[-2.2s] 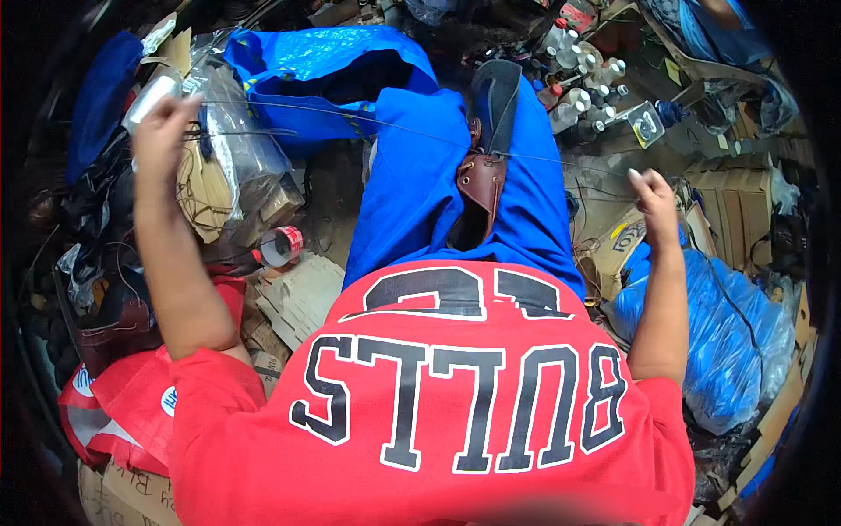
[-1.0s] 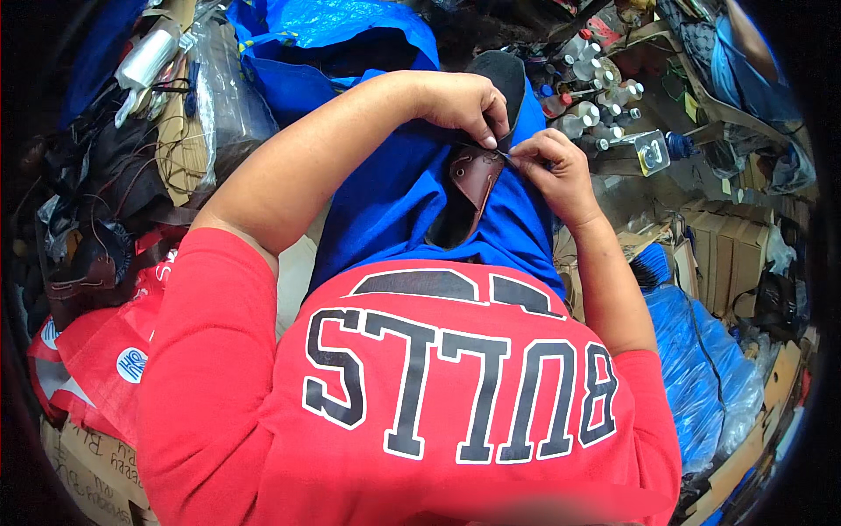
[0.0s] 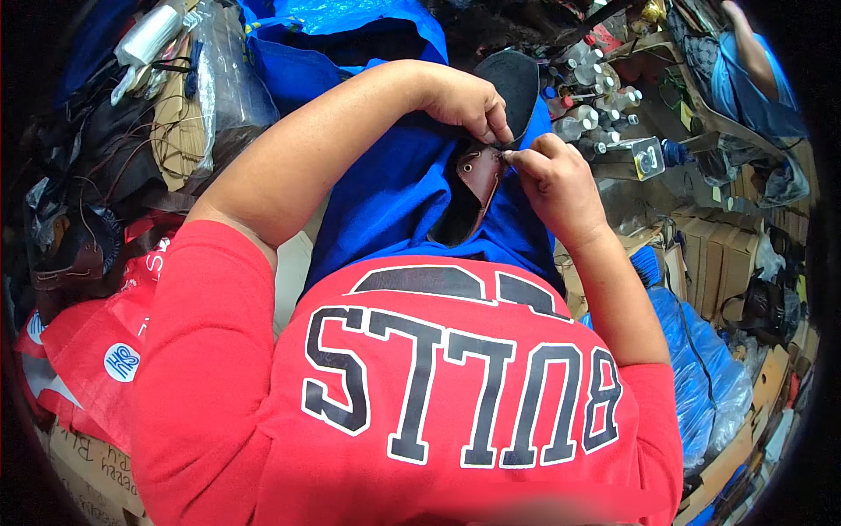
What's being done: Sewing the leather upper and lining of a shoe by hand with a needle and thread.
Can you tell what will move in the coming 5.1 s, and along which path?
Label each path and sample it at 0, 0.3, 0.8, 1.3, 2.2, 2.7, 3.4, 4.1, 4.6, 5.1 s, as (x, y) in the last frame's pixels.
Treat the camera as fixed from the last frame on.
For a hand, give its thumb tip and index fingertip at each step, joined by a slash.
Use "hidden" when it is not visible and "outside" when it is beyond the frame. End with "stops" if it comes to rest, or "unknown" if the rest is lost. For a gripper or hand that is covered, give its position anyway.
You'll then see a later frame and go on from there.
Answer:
dark sewing thread: hidden hidden (494, 143) (532, 143) (452, 110) (429, 114) (413, 118) (534, 170) hidden hidden
left hand: (487, 149)/(504, 146) (487, 138)/(507, 131) (481, 118)/(513, 77) (400, 49)/(396, 79) (408, 77)/(392, 78) (323, 75)/(299, 82) (292, 174)/(289, 159) (518, 133)/(530, 96) (513, 120)/(530, 90) (509, 128)/(525, 122)
right hand: (523, 167)/(513, 160) (521, 158)/(517, 153) (511, 143)/(512, 143) (603, 124)/(580, 121) (517, 132)/(530, 75) (510, 127)/(538, 134) (513, 133)/(542, 134) (545, 181)/(565, 184) (538, 164)/(528, 149) (535, 160)/(529, 148)

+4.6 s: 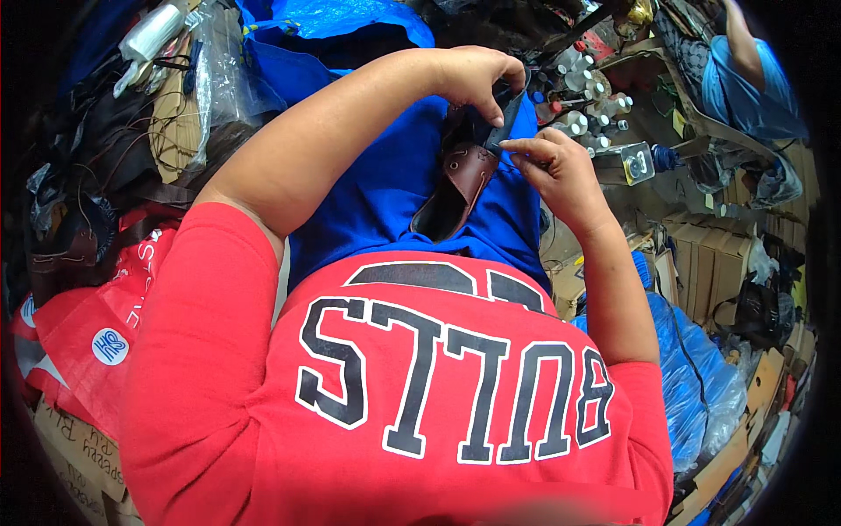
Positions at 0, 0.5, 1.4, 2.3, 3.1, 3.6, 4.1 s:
dark sewing thread: hidden hidden hidden (450, 148) (492, 156) (491, 151) (484, 148)
metal sewing needle: (497, 145) (498, 148) (498, 146) (457, 137) (472, 140) stops
left hand: (496, 121)/(513, 92) (491, 128)/(508, 122) (477, 135)/(511, 119) (432, 131)/(445, 127) (445, 132)/(463, 131) (456, 141)/(470, 135) (461, 148)/(465, 137)
right hand: (519, 161)/(509, 147) (516, 158)/(510, 147) (516, 154)/(505, 142) (502, 180)/(491, 151) (523, 158)/(499, 145) (514, 164)/(499, 142) (497, 157)/(493, 139)

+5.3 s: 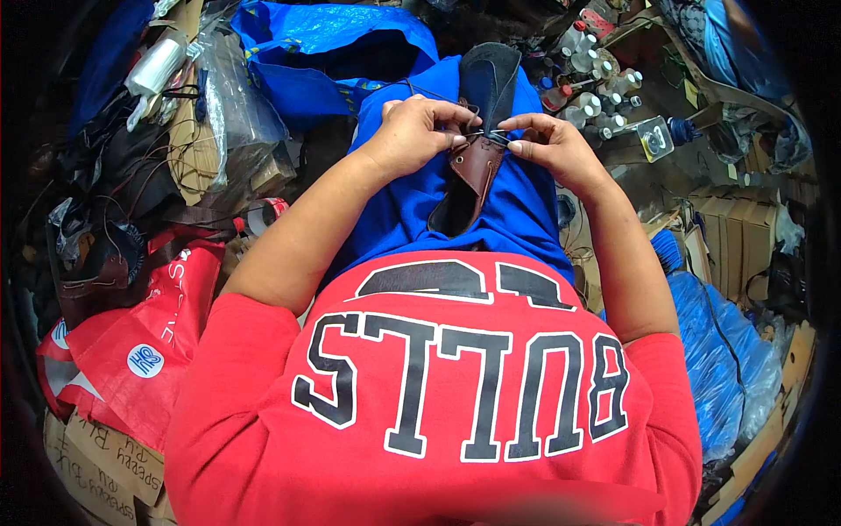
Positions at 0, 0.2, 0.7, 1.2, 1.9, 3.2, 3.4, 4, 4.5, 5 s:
dark sewing thread: (493, 138) (492, 137) (493, 137) (517, 148) (521, 149) (437, 109) (423, 100) (437, 117) (531, 141) (506, 139)
metal sewing needle: (480, 133) (481, 132) (485, 135) (518, 129) (524, 129) hidden hidden hidden hidden (512, 135)
left hand: (459, 143)/(474, 122) (464, 141)/(472, 125) (466, 138)/(463, 134) (469, 131)/(471, 126) (477, 132)/(475, 129) (130, 61)/(133, 50) unknown
right hand: (511, 148)/(503, 130) (507, 145)/(501, 129) (509, 137)/(517, 137) (540, 160)/(545, 160) (555, 116)/(556, 111) (687, 241)/(687, 232) (696, 277)/(701, 268) (588, 156)/(599, 173) (583, 143)/(577, 129) (525, 141)/(521, 133)

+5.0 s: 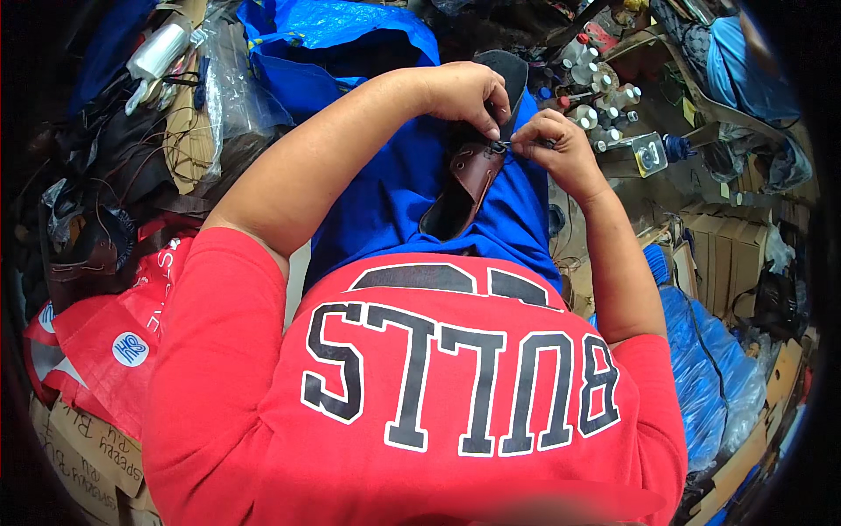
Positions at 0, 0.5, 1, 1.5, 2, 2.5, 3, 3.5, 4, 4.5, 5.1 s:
dark sewing thread: (501, 146) (500, 148) (486, 143) (473, 138) (517, 145) (529, 160) hidden hidden hidden hidden (490, 130)
left hand: (491, 138)/(496, 124) (482, 140)/(502, 131) (481, 133)/(499, 124) (427, 151)/(435, 128) (403, 40)/(394, 76) (380, 45)/(388, 51) (511, 132)/(515, 80) (495, 116)/(507, 91) (510, 125)/(524, 115) (497, 128)/(519, 113) (476, 95)/(502, 72)
right hand: (520, 150)/(517, 141) (519, 161)/(511, 149) (508, 148)/(505, 145) (520, 154)/(532, 151) (592, 124)/(583, 155) (588, 198)/(588, 178) (517, 164)/(527, 164) (527, 160)/(517, 146) (537, 159)/(530, 151) (530, 153)/(519, 139) (521, 159)/(514, 141)

